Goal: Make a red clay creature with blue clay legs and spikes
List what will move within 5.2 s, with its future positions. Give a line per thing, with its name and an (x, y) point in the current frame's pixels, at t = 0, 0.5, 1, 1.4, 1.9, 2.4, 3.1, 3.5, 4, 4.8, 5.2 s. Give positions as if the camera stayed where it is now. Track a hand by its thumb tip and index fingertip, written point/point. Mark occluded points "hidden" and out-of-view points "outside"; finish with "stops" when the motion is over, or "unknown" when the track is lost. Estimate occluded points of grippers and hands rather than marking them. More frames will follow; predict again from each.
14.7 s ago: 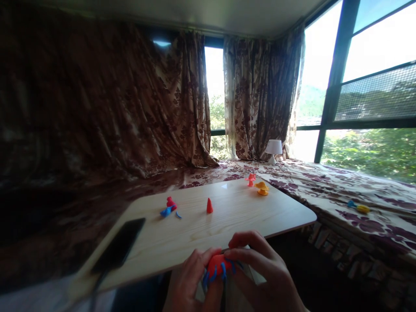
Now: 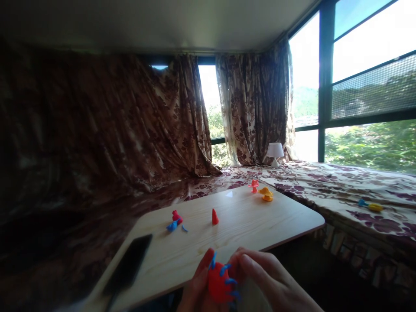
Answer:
red clay disc with blue spikes: (220, 283) (227, 274) (231, 263) (235, 268) (228, 265) (221, 266) (209, 205) (214, 210) (214, 210) (212, 204) (213, 209)
right hand: (242, 257)/(232, 284) (232, 278)/(228, 282) (235, 268)/(227, 266) (247, 254)/(235, 258) (242, 259)/(231, 260) (241, 264)/(228, 260) (266, 255)/(259, 259) (266, 256)/(260, 264) (267, 256)/(260, 262) (266, 256)/(261, 267) (262, 258)/(257, 269)

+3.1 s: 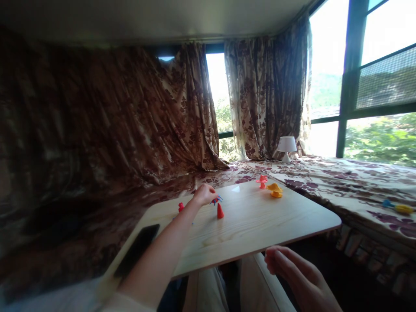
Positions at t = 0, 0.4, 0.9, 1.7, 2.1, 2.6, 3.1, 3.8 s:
red clay disc with blue spikes: (215, 198) (220, 203) (220, 203) (218, 197) (218, 202) (220, 204) (198, 223) (220, 253)
left hand: (220, 196)/(218, 196) (222, 198)/(220, 194) (222, 199)/(220, 196) (219, 192)/(217, 190) (221, 194)/(219, 192) (225, 196)/(221, 194) (194, 224)/(193, 219) (202, 260)/(198, 226)
right hand: (273, 253)/(265, 256) (273, 253)/(266, 261) (274, 254)/(266, 259) (272, 254)/(267, 264) (268, 255)/(262, 266) (221, 214)/(221, 213) (238, 234)/(234, 225) (228, 254)/(226, 267)

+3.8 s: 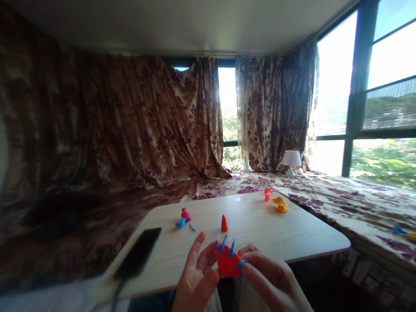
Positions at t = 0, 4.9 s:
red clay disc with blue spikes: (229, 262) (231, 287)
right hand: (239, 263)/(236, 277) (245, 294)/(242, 299)

